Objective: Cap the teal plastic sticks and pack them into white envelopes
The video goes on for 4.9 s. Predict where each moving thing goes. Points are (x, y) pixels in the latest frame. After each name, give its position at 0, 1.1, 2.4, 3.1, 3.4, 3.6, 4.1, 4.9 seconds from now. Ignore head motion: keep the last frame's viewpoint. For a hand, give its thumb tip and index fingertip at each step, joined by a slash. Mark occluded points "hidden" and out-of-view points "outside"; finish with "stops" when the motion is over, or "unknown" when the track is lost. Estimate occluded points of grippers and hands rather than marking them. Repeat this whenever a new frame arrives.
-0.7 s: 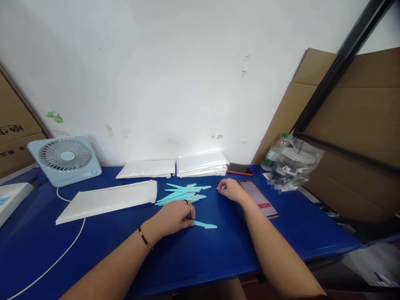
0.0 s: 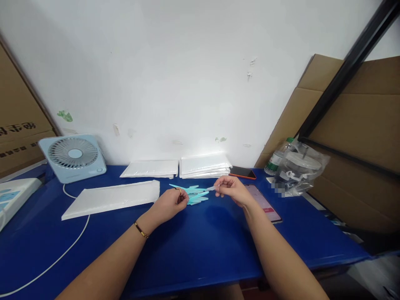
bunch of teal plastic sticks: (194, 195) (196, 197) (206, 197) (223, 225) (211, 222) (217, 226) (212, 226) (222, 215)
white padded envelope: (113, 198) (113, 198) (113, 198) (113, 198) (113, 198) (113, 198) (113, 198) (146, 195)
left hand: (188, 199)/(186, 205) (187, 203)/(186, 196) (202, 191)/(206, 188) (201, 206)/(200, 205) (202, 220)/(195, 218) (199, 207)/(196, 206) (194, 206)/(192, 204) (165, 182)/(169, 174)
right hand: (216, 189)/(215, 187) (201, 204)/(197, 189) (187, 191)/(187, 188) (205, 229)/(205, 222) (206, 202)/(204, 202) (209, 227)/(209, 216) (206, 225)/(207, 215) (221, 215)/(222, 211)

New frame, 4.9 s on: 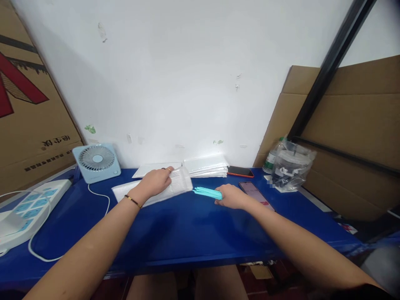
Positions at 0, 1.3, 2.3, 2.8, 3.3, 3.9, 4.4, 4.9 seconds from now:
white padded envelope: (155, 188) (191, 208) (193, 212) (191, 207) (187, 204) (172, 160) (202, 161) (203, 160)
left hand: (169, 178)/(173, 172) (207, 216)/(209, 196) (180, 213)/(198, 201) (184, 228)/(183, 235) (185, 218)/(180, 228) (164, 179)/(158, 162) (166, 178)/(163, 165) (168, 178)/(160, 162)
right hand: (218, 205)/(219, 202) (220, 202)/(206, 184) (230, 226)/(216, 223) (210, 224)/(209, 228) (198, 225)/(192, 220) (188, 159)/(189, 164) (189, 153)/(192, 152) (219, 151)/(220, 152)

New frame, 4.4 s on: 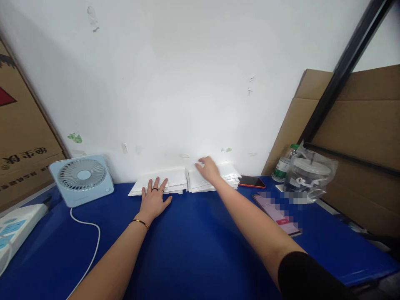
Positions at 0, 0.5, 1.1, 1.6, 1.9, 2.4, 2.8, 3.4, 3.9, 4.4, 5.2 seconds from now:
white padded envelope: hidden hidden (215, 203) (206, 210) (203, 205) (199, 200) (189, 199) (160, 204) (141, 205) (135, 224) (133, 228)
bunch of teal plastic sticks: hidden hidden hidden hidden hidden hidden (211, 211) (201, 216) (196, 222) (210, 226) (209, 229)
left hand: (171, 195)/(166, 179) (173, 195)/(163, 176) (192, 214)/(199, 190) (179, 209)/(194, 192) (176, 201)/(193, 187) (175, 200)/(192, 184) (167, 198)/(185, 181) (108, 205)/(147, 177) (113, 225)/(120, 195) (204, 258)/(195, 211) (169, 222)/(166, 208)
right hand: (197, 164)/(199, 162) (231, 161)/(231, 162) (229, 197)/(232, 192) (230, 197)/(230, 195) (229, 198)/(229, 195) (217, 229)/(209, 192) (206, 224)/(202, 206) (207, 223)/(205, 211) (207, 226)/(205, 214) (239, 234)/(224, 202) (224, 204)/(219, 203)

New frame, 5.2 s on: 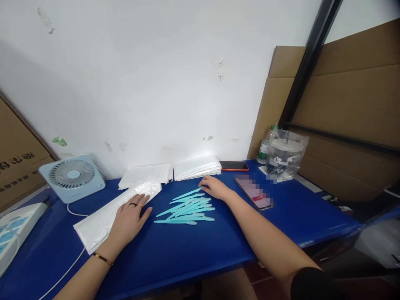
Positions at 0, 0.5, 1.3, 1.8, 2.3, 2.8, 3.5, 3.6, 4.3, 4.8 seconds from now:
white padded envelope: (117, 215) (106, 218) stops
left hand: (151, 208)/(150, 196) (176, 192)/(177, 186) (181, 191)/(180, 189) (180, 194)/(178, 197) (180, 200)/(178, 202) (176, 193)/(174, 195) (177, 201)/(174, 204) (175, 196)/(173, 199) (182, 199)/(179, 204) (187, 205)/(184, 203)
right hand: (204, 189)/(200, 188) (201, 189)/(200, 189) (206, 186)/(206, 186) (202, 193)/(203, 192) (202, 191)/(202, 192) (199, 194)/(200, 194) (193, 199)/(194, 198) (197, 193)/(199, 194) (196, 199)/(198, 197) (207, 205)/(208, 201)

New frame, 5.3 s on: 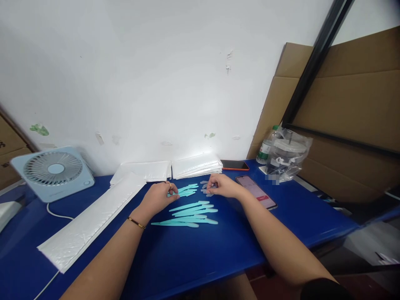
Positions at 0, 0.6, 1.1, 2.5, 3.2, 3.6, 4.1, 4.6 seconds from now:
teal plastic stick: (175, 223) (175, 223) (175, 223) (175, 223) (175, 223) (175, 223) (174, 227) (187, 202)
teal plastic stick: hidden hidden hidden (188, 217) (183, 216) (189, 209) hidden hidden
left hand: (178, 196)/(176, 195) (175, 195)/(173, 194) (181, 200)/(177, 203) (188, 217)/(184, 217) (174, 198)/(169, 197) (186, 210)/(183, 212) (177, 224)/(176, 214) (184, 207)/(181, 210)
right hand: (208, 192)/(208, 191) (208, 189)/(209, 188) (203, 202)/(204, 200) (207, 195)/(206, 195) (207, 189)/(208, 187) (202, 211)/(201, 207) (210, 186)/(209, 187) (199, 205)/(198, 203)

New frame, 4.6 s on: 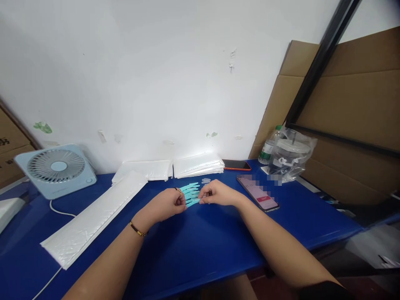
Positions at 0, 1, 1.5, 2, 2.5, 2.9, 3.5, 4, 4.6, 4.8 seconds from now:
bunch of teal plastic sticks: (190, 193) (187, 201) (186, 213) stops
teal plastic stick: hidden hidden (187, 199) (185, 192) (184, 188) (184, 187) (186, 192) stops
teal plastic stick: hidden hidden hidden hidden hidden hidden hidden (189, 198) (187, 187) (185, 186)
left hand: (186, 207)/(183, 209) (183, 198)/(184, 194) (186, 199)/(185, 201) (183, 192)/(182, 195) (182, 188)/(181, 191) (181, 187)/(180, 190) (183, 191)/(184, 187) (184, 198)/(182, 201) (178, 190)/(177, 193) (177, 190)/(176, 192)
right hand: (201, 205)/(200, 202) (213, 179)/(209, 179) (209, 180)/(205, 178) (209, 181)/(207, 182) (205, 179)/(202, 179) (201, 180)/(199, 180) (206, 179)/(203, 178) (210, 182)/(209, 184) (205, 182)/(204, 185) (207, 181)/(206, 183)

